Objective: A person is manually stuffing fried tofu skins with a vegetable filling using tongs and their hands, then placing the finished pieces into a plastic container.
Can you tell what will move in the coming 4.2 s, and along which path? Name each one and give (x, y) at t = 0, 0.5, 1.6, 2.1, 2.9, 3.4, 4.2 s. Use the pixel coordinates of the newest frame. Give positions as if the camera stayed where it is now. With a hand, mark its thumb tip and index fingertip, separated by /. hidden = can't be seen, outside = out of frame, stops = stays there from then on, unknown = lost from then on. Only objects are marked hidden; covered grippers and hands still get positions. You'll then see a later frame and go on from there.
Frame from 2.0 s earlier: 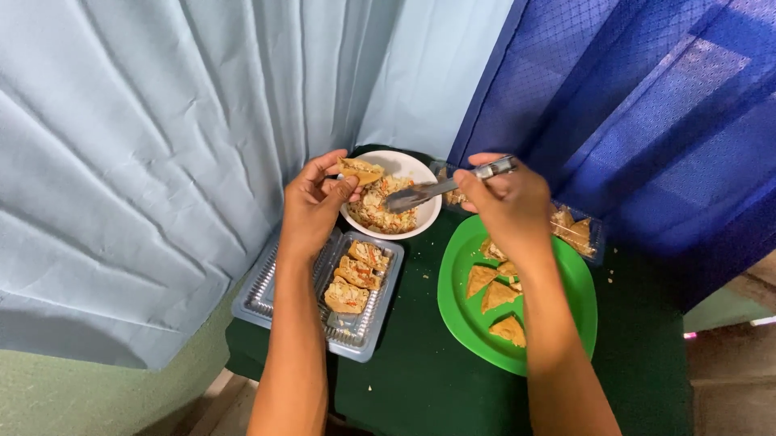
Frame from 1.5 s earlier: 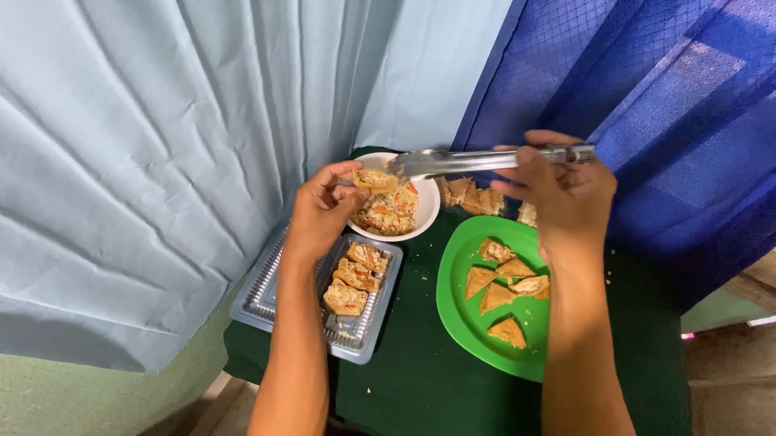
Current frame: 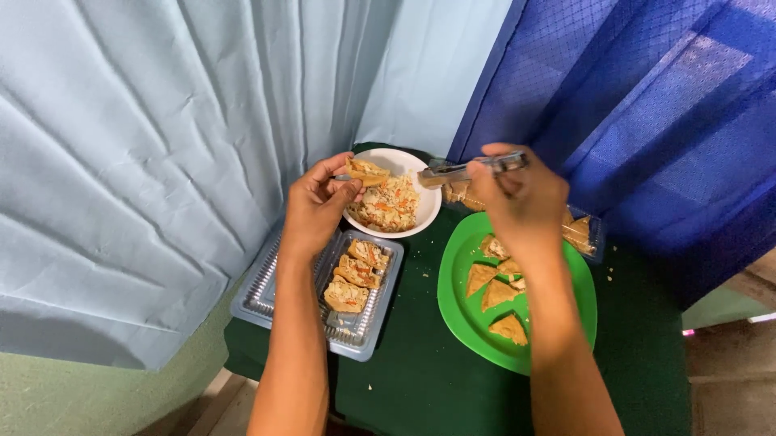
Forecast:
metal tongs: (470, 170) (472, 165) (497, 160) (495, 159) (482, 159) (486, 156) (475, 166)
fried tofu pocket: (366, 173) (376, 183) (380, 186) (379, 185) (382, 186) (375, 178) (376, 186)
left hand: (360, 182)/(350, 156) (366, 192)/(361, 160) (370, 196)/(367, 166) (369, 193)/(368, 167) (372, 195)/(368, 170) (368, 189)/(361, 164) (373, 194)/(368, 165)
right hand: (467, 169)/(482, 153) (492, 164)/(501, 139) (530, 152)/(539, 134) (530, 149)/(540, 133) (520, 148)/(525, 138) (521, 147)/(530, 136) (506, 152)/(508, 146)

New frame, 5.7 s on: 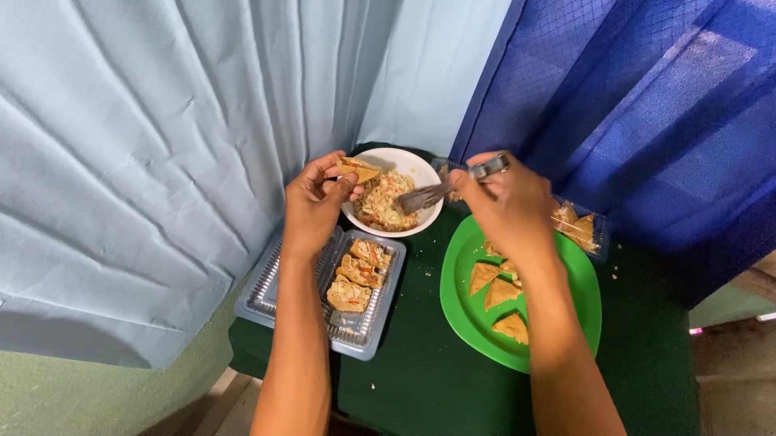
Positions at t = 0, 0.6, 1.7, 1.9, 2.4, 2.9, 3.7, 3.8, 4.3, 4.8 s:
metal tongs: (451, 185) (432, 180) (450, 176) (455, 177) (448, 182) (498, 157) (476, 164) (480, 163) (470, 162) (466, 173)
fried tofu pocket: (358, 171) (359, 173) (354, 172) (353, 172) (357, 174) (368, 178) (384, 185) (385, 187) (385, 184) (370, 175)
left hand: (354, 175)/(343, 155) (354, 178)/(344, 157) (351, 177)/(339, 156) (349, 178)/(339, 156) (353, 179)/(342, 157) (362, 187)/(353, 159) (373, 194)/(367, 166) (373, 192)/(366, 165) (374, 192)/(367, 164) (360, 184)/(353, 160)
right hand: (448, 178)/(468, 173) (431, 184)/(443, 168) (459, 174)/(473, 154) (464, 172)/(473, 159) (449, 179)/(463, 168) (527, 144)/(533, 137) (504, 155)/(511, 139) (509, 153)/(517, 139) (503, 149)/(506, 143) (464, 169)/(485, 157)

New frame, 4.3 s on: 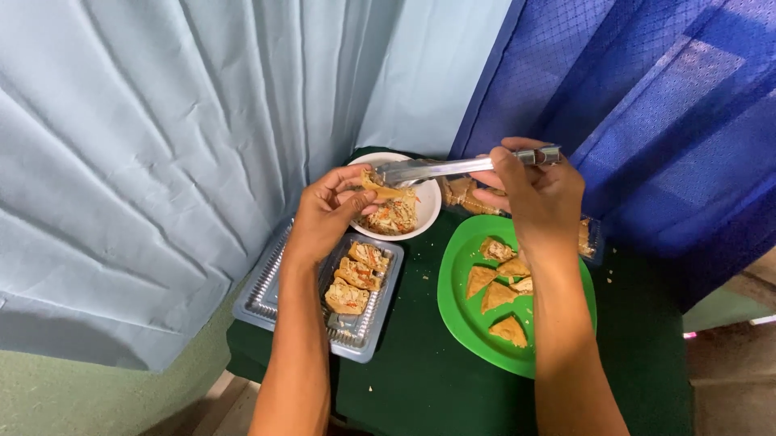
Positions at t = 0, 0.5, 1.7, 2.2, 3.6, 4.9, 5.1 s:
metal tongs: (468, 165) (465, 176) (482, 154) (461, 167) (469, 177) (477, 161) (477, 158)
fried tofu pocket: (384, 187) (369, 177) (381, 182) (376, 181) (369, 172) (376, 178) (376, 177)
left hand: (373, 194)/(366, 167) (359, 186)/(352, 162) (366, 191)/(363, 161) (367, 190)/(363, 163) (360, 180)/(351, 156) (367, 187)/(362, 159) (366, 188)/(361, 159)
right hand: (501, 152)/(503, 147) (462, 171)/(483, 160) (524, 145)/(526, 136) (496, 152)/(495, 156) (467, 174)/(479, 165) (505, 149)/(509, 142) (512, 148)/(515, 138)

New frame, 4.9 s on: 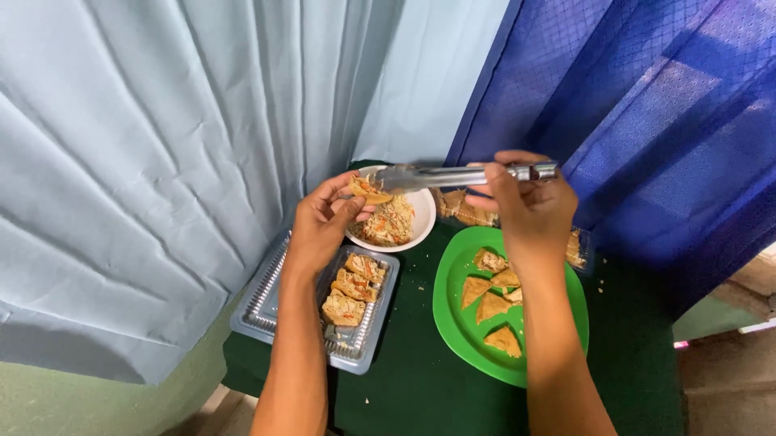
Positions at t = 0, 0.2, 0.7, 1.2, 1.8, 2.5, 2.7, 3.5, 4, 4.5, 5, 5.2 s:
metal tongs: (466, 176) (466, 173) (464, 179) (465, 173) (469, 173) (472, 171) (474, 171) (473, 186) (469, 174) (459, 180) (448, 184) (455, 178)
right hand: (492, 164)/(497, 158) (498, 164)/(502, 155) (501, 166)/(496, 168) (506, 163)/(501, 162) (513, 163)/(509, 161) (515, 161)/(510, 161) (514, 161)/(510, 161) (498, 170)/(500, 168) (509, 165)/(508, 159) (508, 170)/(505, 164) (496, 174)/(493, 174) (497, 170)/(498, 168)

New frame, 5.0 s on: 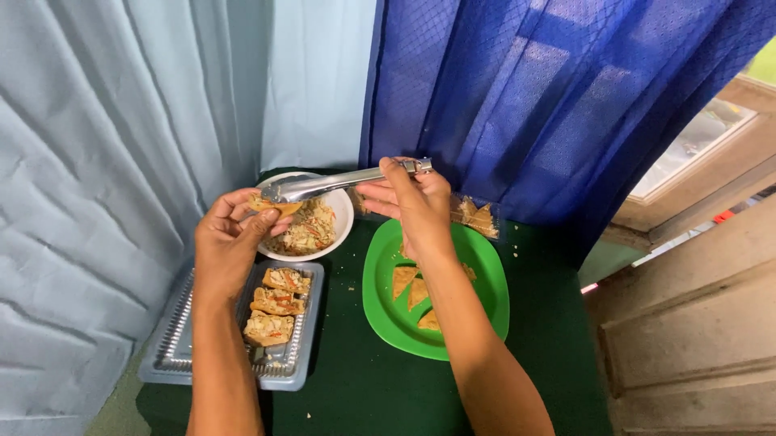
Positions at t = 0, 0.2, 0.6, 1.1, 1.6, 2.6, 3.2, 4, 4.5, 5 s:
metal tongs: (346, 179) (352, 172) (370, 166) (359, 189) (380, 167) (370, 176) (355, 191) (370, 169) (342, 198) (347, 199)
fried tofu pocket: (274, 203) (265, 203) (274, 201) (266, 197) (278, 203) (258, 194) (261, 197) (284, 206) (253, 195) (257, 196)
left hand: (270, 213)/(260, 193) (265, 211)/(252, 192) (270, 211)/(257, 191) (261, 206)/(247, 188) (267, 210)/(257, 187) (253, 204)/(239, 189) (256, 206)/(241, 189) (275, 216)/(265, 190) (248, 204)/(231, 187) (250, 205)/(234, 187)
right hand: (386, 161)/(388, 161) (385, 157)/(391, 155) (403, 148)/(402, 147) (363, 178)/(375, 174) (406, 149)/(408, 148) (386, 162)/(393, 157) (359, 177)/(368, 171) (402, 151)/(405, 144) (347, 190)/(359, 175) (353, 192)/(361, 179)

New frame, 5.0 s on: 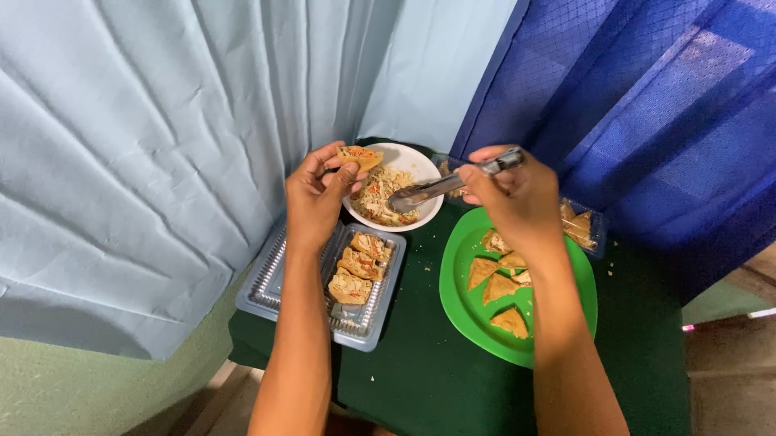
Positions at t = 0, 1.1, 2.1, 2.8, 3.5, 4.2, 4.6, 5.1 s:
metal tongs: (455, 180) (460, 174) (497, 148) (459, 160) (483, 151) (451, 179) (470, 171) (476, 149)
fried tofu pocket: (360, 159) (360, 160) (384, 176) (383, 178) (374, 164) (364, 161) (366, 163) (376, 171)
left hand: (353, 166)/(340, 145) (351, 167)/(341, 146) (373, 182)/(369, 157) (374, 179)/(369, 157) (365, 176)/(357, 154) (358, 170)/(348, 147) (358, 170)/(350, 148) (371, 177)/(364, 152)
right hand: (464, 174)/(474, 163) (472, 161)/(479, 159) (551, 140)/(542, 140) (501, 145)/(495, 163) (534, 141)/(526, 155) (459, 168)/(468, 168) (490, 154)/(495, 153) (517, 135)/(515, 131)

